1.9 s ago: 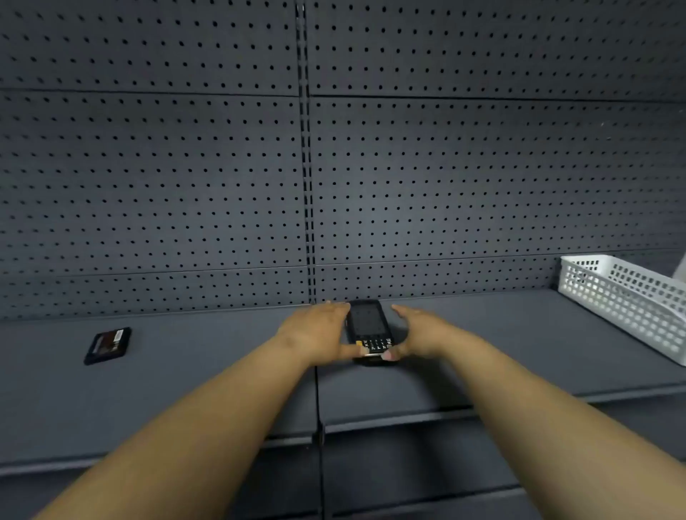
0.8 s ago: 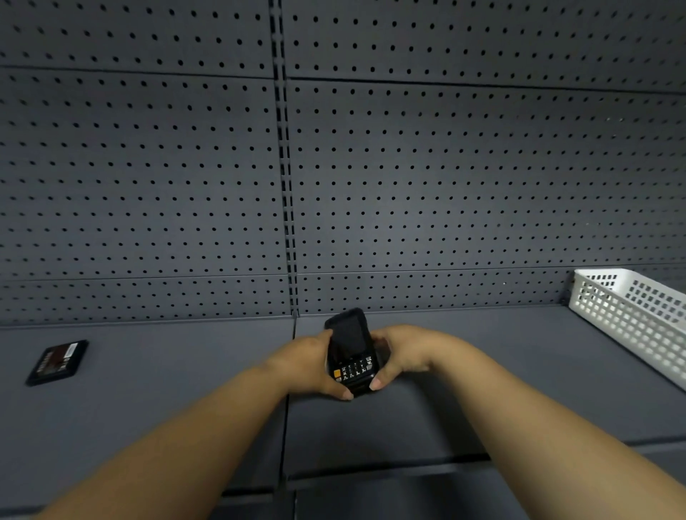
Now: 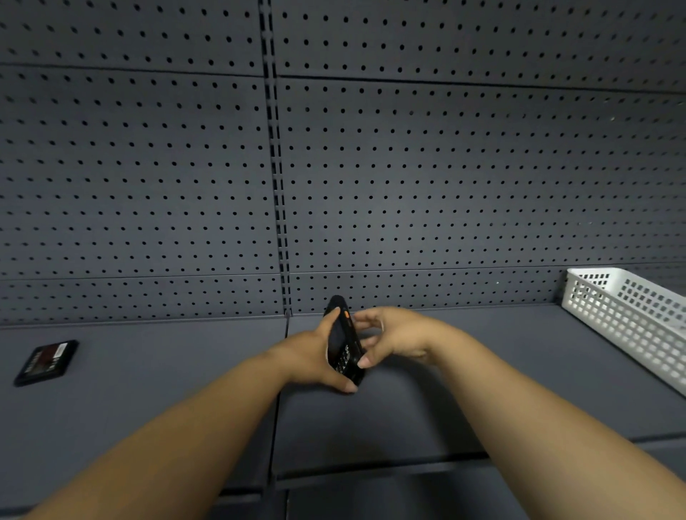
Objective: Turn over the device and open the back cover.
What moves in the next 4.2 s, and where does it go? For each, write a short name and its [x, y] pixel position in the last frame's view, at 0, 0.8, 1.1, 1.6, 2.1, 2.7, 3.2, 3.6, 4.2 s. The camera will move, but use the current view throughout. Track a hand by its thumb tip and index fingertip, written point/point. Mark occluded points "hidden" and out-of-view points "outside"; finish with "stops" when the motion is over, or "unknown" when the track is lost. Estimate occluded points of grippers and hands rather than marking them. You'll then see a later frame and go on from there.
left hand: [354, 388]/[334, 302] [339, 388]/[332, 320] [342, 390]/[329, 321] [340, 394]/[333, 333] [342, 386]/[333, 337] [338, 385]/[333, 344] [339, 385]/[333, 343] [323, 338]/[319, 328] [303, 321]/[308, 322]
right hand: [368, 369]/[343, 331] [343, 345]/[340, 337] [348, 366]/[341, 341] [362, 389]/[349, 338] [351, 341]/[351, 333] [355, 323]/[357, 327] [349, 318]/[358, 326] [342, 370]/[346, 327] [346, 391]/[343, 341]

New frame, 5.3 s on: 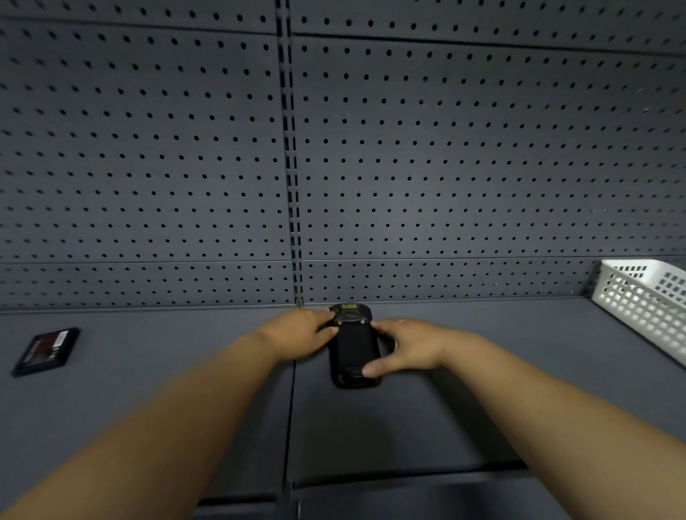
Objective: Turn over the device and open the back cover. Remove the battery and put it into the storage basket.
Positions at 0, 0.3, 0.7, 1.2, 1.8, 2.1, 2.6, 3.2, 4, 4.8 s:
black back cover: [355, 348] [356, 351] [356, 350] [356, 340] [436, 351] [439, 357] stops
black battery with red label: hidden hidden hidden hidden [356, 344] [356, 344] [356, 344] [351, 346] [349, 338] [376, 307]
left hand: [338, 326]/[336, 313] [348, 381]/[334, 313] [352, 388]/[339, 313] [353, 392]/[343, 316] [353, 389]/[340, 321] [351, 389]/[341, 323] [353, 388]/[345, 326] [351, 387]/[345, 332] [351, 387]/[341, 337] [343, 356]/[332, 325]
right hand: [360, 370]/[364, 325] [350, 336]/[351, 315] [352, 323]/[350, 318] [347, 310]/[355, 310] [428, 322]/[423, 327] [434, 331]/[429, 332] [372, 332]/[378, 320] [357, 358]/[367, 342] [331, 343]/[360, 327] [378, 303]/[400, 319]

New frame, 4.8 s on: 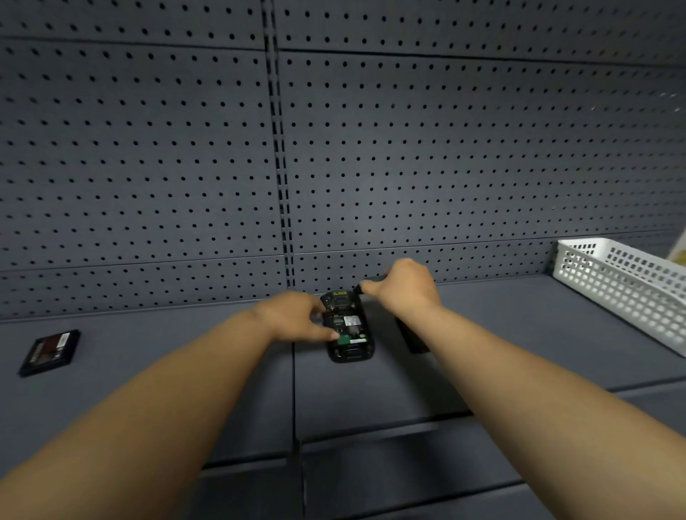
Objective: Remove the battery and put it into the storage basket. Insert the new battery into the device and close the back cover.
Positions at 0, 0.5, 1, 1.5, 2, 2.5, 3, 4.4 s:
black battery with red label: [364, 286] [445, 271] [538, 293] [541, 304] [587, 278] [673, 247] outside hidden
left hand: [337, 333]/[326, 309] [398, 279]/[377, 282] [470, 292]/[448, 298] [484, 298]/[459, 293] [500, 295]/[475, 292] [560, 277]/[532, 273] [608, 290]/[577, 288] [588, 297]/[551, 288]
right hand: [366, 284]/[387, 295] [437, 267]/[455, 275] [516, 293]/[542, 299] [526, 308]/[532, 304] [560, 285]/[564, 275] [642, 253]/[647, 249] [682, 291]/outside [634, 278]/[633, 273]

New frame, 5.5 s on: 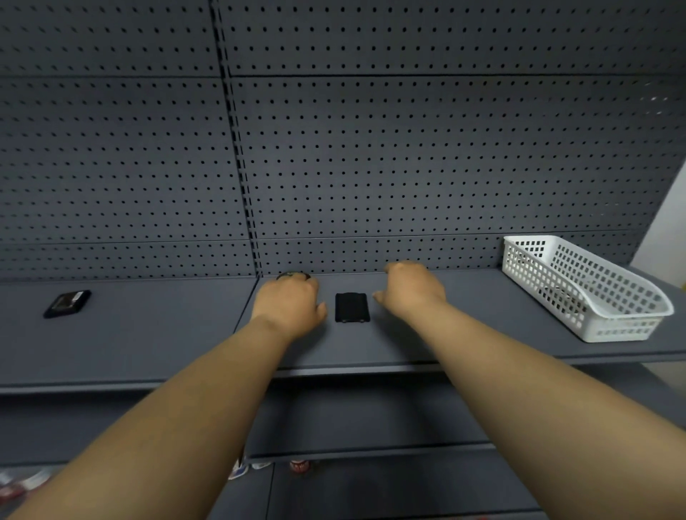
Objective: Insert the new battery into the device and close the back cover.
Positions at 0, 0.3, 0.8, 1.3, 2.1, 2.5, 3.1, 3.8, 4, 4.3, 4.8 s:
black battery with red label: [68, 303] [68, 303] [68, 303] [68, 303] [68, 303] [68, 303] [73, 303] [80, 303] [82, 303] [84, 302] [106, 276]
left hand: [324, 296]/[310, 288] [315, 292]/[304, 281] [289, 292]/[276, 277] [199, 283]/[193, 270] [152, 294]/[150, 280] [131, 296]/[127, 283] [48, 289]/[49, 280] outside outside outside [19, 284]/[25, 275]
right hand: [380, 288]/[389, 272] [376, 287]/[383, 266] [346, 289]/[356, 269] [253, 281]/[273, 263] [206, 289]/[226, 269] [193, 290]/[214, 271] [112, 284]/[141, 271] [29, 312]/[72, 301] [30, 313]/[72, 301] [39, 312]/[74, 304] [60, 283]/[91, 285]

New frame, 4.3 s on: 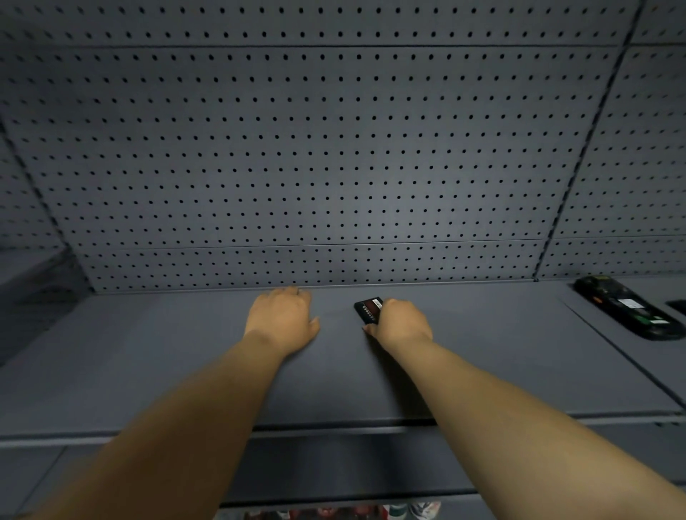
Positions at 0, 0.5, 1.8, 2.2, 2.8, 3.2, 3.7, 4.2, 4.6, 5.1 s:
black battery with red label: [370, 310] [418, 282] [653, 284] [657, 282] outside outside outside outside [665, 303] [647, 305]
left hand: [317, 311]/[303, 298] [362, 294]/[347, 282] [599, 307]/[563, 291] [598, 302]/[564, 286] [631, 290]/[595, 277] outside/[661, 293] outside outside [673, 310]/[650, 304] [655, 318]/[629, 308]
right hand: [367, 324]/[386, 314] [414, 293]/[433, 294] [667, 298]/[677, 296] [666, 295]/[678, 294] outside outside outside outside [682, 297]/outside [666, 305]/[652, 308]

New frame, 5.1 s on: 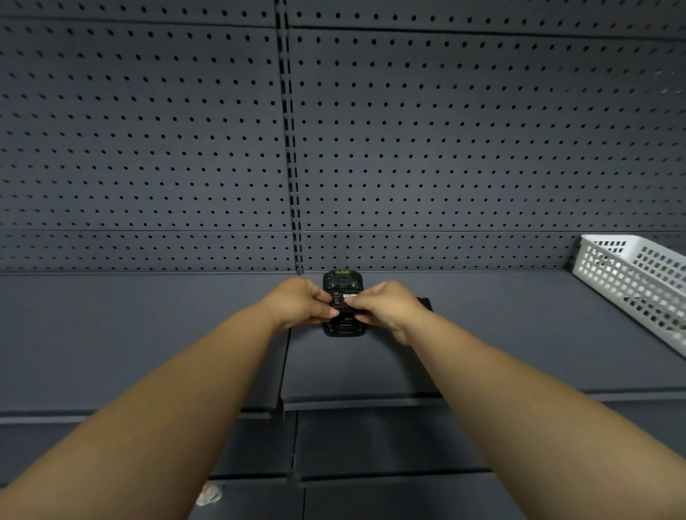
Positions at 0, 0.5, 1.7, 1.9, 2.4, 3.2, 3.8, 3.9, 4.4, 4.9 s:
black back cover: [426, 306] [426, 306] [426, 306] [426, 306] [426, 306] [416, 314] [384, 282] [372, 277] [343, 287] [344, 295]
left hand: [332, 315]/[331, 304] [334, 312]/[328, 295] [330, 310]/[331, 301] [331, 312]/[331, 304] [338, 302]/[325, 316] [332, 306]/[331, 303] [329, 305]/[330, 302] [331, 305]/[332, 293] [334, 325]/[337, 272] [333, 335]/[345, 284]
right hand: [348, 302]/[349, 304] [341, 309]/[351, 298] [347, 316]/[358, 306] [346, 316]/[357, 307] [348, 310]/[357, 314] [405, 331]/[415, 306] [393, 267]/[386, 259] [380, 260]/[373, 256] [357, 271]/[350, 267] [354, 280]/[352, 276]

